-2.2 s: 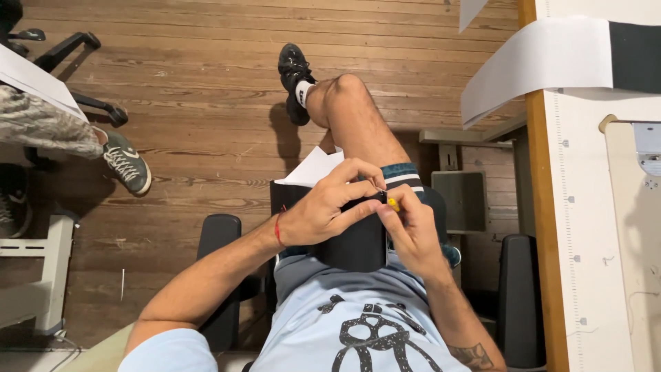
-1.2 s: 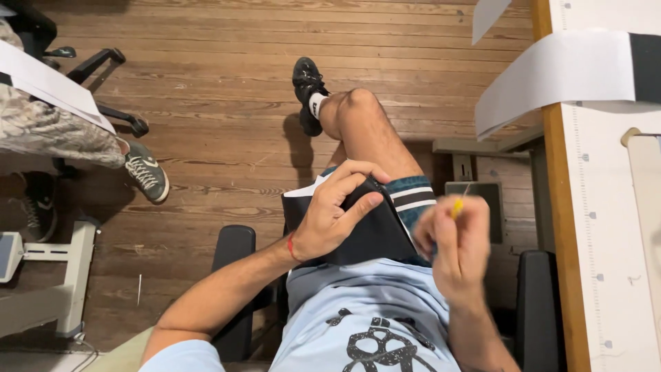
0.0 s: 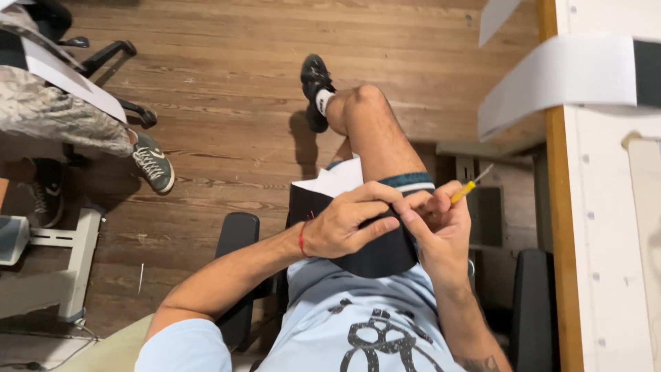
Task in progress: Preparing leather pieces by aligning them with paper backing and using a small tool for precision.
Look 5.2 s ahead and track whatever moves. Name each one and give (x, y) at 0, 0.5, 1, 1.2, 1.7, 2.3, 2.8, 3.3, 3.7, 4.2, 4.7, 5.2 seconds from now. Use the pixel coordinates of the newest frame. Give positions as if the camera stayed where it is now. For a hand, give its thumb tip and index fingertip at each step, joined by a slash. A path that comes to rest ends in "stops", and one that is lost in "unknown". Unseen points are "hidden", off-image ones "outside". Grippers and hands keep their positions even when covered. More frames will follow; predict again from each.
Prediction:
yellow-handled seam ripper: (463, 191) (402, 236) (406, 231) (404, 224) (400, 219) (415, 216) (464, 213) (436, 215) (447, 230) (420, 257) (413, 245) (407, 234)
black leather piece with white backing: (362, 227) (355, 218) (352, 219) (354, 219) (349, 221) (360, 220) (370, 231) (370, 234) (371, 228) (369, 222) stops
left hand: (399, 220)/(386, 224) (377, 200)/(382, 198) (380, 204)/(378, 207) (383, 204)/(397, 195) (388, 203)/(392, 201) (389, 203)/(377, 209) (387, 226)/(381, 226) (397, 230)/(386, 228) (397, 219)/(386, 229) (387, 219)/(380, 229) (390, 219)/(387, 229) (387, 213)/(393, 218)
right hand: (404, 207)/(441, 208) (400, 241)/(401, 246) (404, 232)/(408, 246) (404, 231)/(405, 238) (405, 228)/(394, 241) (385, 221)/(397, 205) (438, 204)/(436, 221) (410, 221)/(409, 225) (424, 231)/(425, 229) (420, 253)/(428, 266) (416, 252)/(415, 254) (408, 244)/(410, 239)

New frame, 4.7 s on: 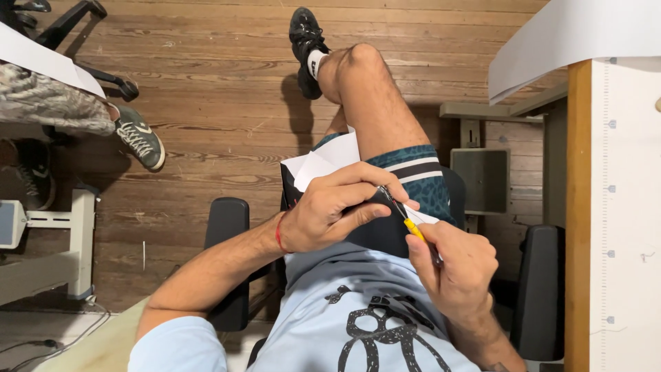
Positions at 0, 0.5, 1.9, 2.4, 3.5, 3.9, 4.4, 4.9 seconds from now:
yellow-handled seam ripper: (413, 228) (407, 215) (437, 179) (431, 194) (459, 173) (486, 173) (621, 128) (557, 68)
black leather piece with white backing: (362, 209) (358, 208) (361, 204) (360, 209) (373, 168) (380, 172) (436, 135) (440, 183)
left hand: (385, 208)/(383, 216) (383, 200)/(389, 203) (394, 193)/(384, 188) (400, 211)/(386, 211) (353, 182)/(365, 190) (339, 191)/(345, 169) (371, 216)/(371, 174) (463, 209)/(470, 103)
right hand: (415, 237)/(415, 238) (407, 227)/(409, 221) (399, 182)/(404, 179) (402, 185)/(404, 196) (393, 185)/(437, 184) (407, 176)/(458, 184) (537, 99)/(557, 95) (459, 150)/(540, 117)

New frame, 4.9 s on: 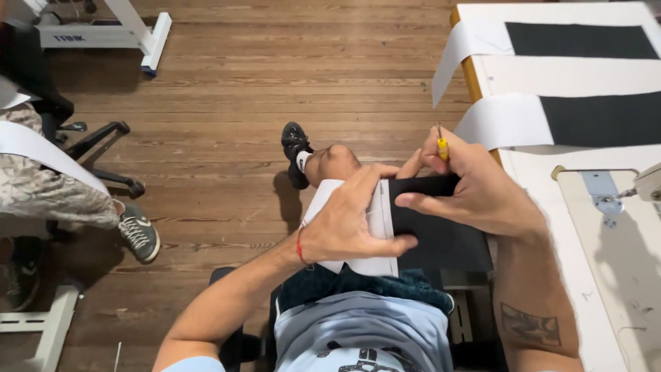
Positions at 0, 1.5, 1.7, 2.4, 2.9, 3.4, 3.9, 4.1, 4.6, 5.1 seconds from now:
yellow-handled seam ripper: (442, 148) (410, 187) (406, 190) (400, 179) (394, 185) (373, 214) (391, 228) (400, 222) (389, 239) (437, 243)
black leather piece with white backing: (393, 225) (376, 232) (375, 236) (382, 235) (368, 235) (357, 230) (363, 231) (363, 229) (362, 219) (376, 198)
left hand: (412, 244)/(404, 172) (377, 250)/(362, 249) (374, 253)/(363, 253) (393, 257)/(384, 254) (399, 271)/(364, 255) (370, 256)/(380, 254) (374, 267)/(364, 261) (377, 257)/(359, 261) (365, 235)/(357, 241) (382, 211)/(374, 226)
right hand: (400, 201)/(441, 175) (386, 229)/(410, 206) (385, 238)/(406, 209) (389, 234)/(406, 199) (381, 232)/(401, 202) (361, 240)/(371, 214) (377, 239)/(392, 239) (383, 229)/(397, 236) (372, 258)/(388, 237) (423, 208)/(430, 225)

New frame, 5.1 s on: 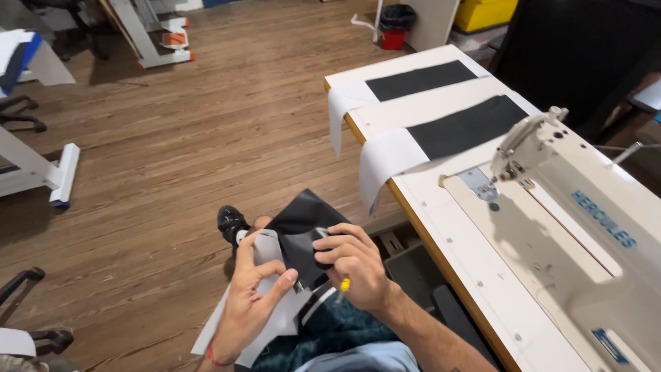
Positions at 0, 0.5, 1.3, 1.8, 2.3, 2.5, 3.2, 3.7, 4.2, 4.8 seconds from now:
yellow-handled seam ripper: (345, 285) (378, 253) (333, 281) (325, 287) (324, 277) (323, 275) (380, 253) (336, 211) (328, 206) (328, 207)
black leather piece with white backing: (283, 263) (282, 246) (261, 231) (266, 238) (279, 239) (279, 238) (288, 248) (303, 273) (303, 274) (314, 268)
left hand: (294, 274)/(294, 289) (294, 266)/(295, 274) (276, 258)/(283, 262) (281, 268)/(282, 274) (290, 268)/(285, 276) (288, 267)/(282, 275) (292, 269)/(285, 277) (302, 287)/(278, 281) (303, 259)/(300, 260) (310, 286)/(307, 291)
right hand: (323, 259)/(335, 271) (316, 242)/(357, 251) (335, 292)/(320, 299) (328, 299)/(359, 321) (329, 287)/(338, 314) (331, 283)/(337, 312) (372, 265)/(369, 276) (320, 240)/(339, 236) (324, 278)/(335, 229) (326, 277)/(334, 234)

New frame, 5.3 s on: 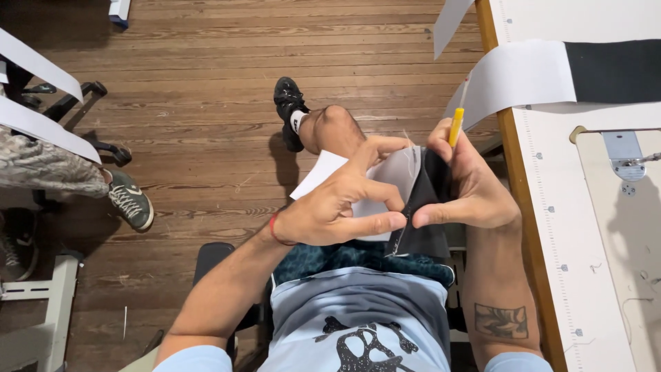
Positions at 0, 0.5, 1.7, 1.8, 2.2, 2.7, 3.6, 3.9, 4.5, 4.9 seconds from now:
yellow-handled seam ripper: (455, 126) (460, 111) (418, 225) (419, 224) (414, 213) (407, 203) (409, 201) (412, 199) (388, 222) (459, 143)
black leather piece with white backing: (405, 198) (388, 177) (391, 169) (392, 169) (397, 166) (390, 156) (391, 161) (396, 157) (379, 160) (392, 194)
left hand: (400, 222)/(398, 227) (395, 198)/(392, 202) (405, 200)/(398, 200) (405, 202)/(401, 202) (404, 193)/(388, 193) (398, 188)/(385, 185) (400, 187)/(390, 188) (403, 188)/(397, 184) (381, 176)/(370, 177) (386, 222)/(377, 219)
right hand: (416, 221)/(448, 161) (408, 175)/(435, 131) (424, 240)/(436, 269) (427, 238)/(432, 268) (421, 228)/(412, 257) (413, 218)/(401, 242) (424, 213)/(406, 244) (421, 212)/(403, 236) (394, 232)/(395, 258) (393, 208)/(440, 180)

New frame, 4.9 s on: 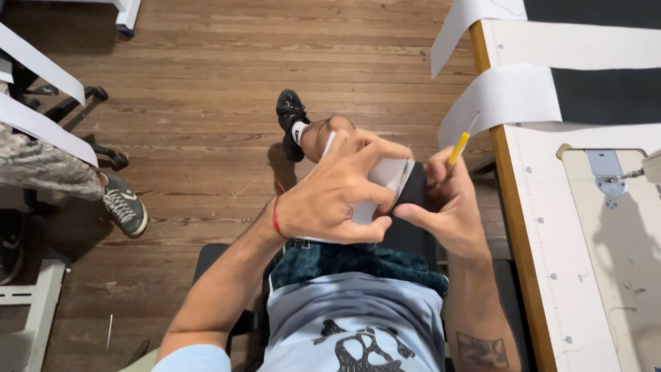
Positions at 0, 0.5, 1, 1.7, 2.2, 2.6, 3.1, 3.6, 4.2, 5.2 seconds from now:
yellow-handled seam ripper: (459, 148) (475, 147) (480, 138) (418, 228) (417, 222) (415, 213) (416, 204) (415, 200) (411, 202) (413, 214)
black leather piece with white backing: (395, 194) (400, 211) (408, 211) (404, 177) (404, 176) (405, 175) (400, 177) (397, 178) (395, 188) (398, 194)
left hand: (389, 220)/(380, 217) (406, 211)/(399, 214) (408, 204)/(401, 223) (407, 185)/(395, 194) (407, 185)/(396, 195) (409, 186)/(398, 195) (406, 195)/(394, 200) (404, 192)/(399, 200) (402, 172)/(398, 181) (407, 175)/(402, 185)
right hand: (396, 207)/(440, 182) (426, 201)/(457, 187) (433, 197)/(460, 176) (423, 238)/(437, 268) (423, 234)/(436, 266) (419, 228)/(420, 249) (424, 219)/(411, 240) (423, 216)/(413, 243) (417, 217)/(411, 242) (421, 228)/(402, 254)

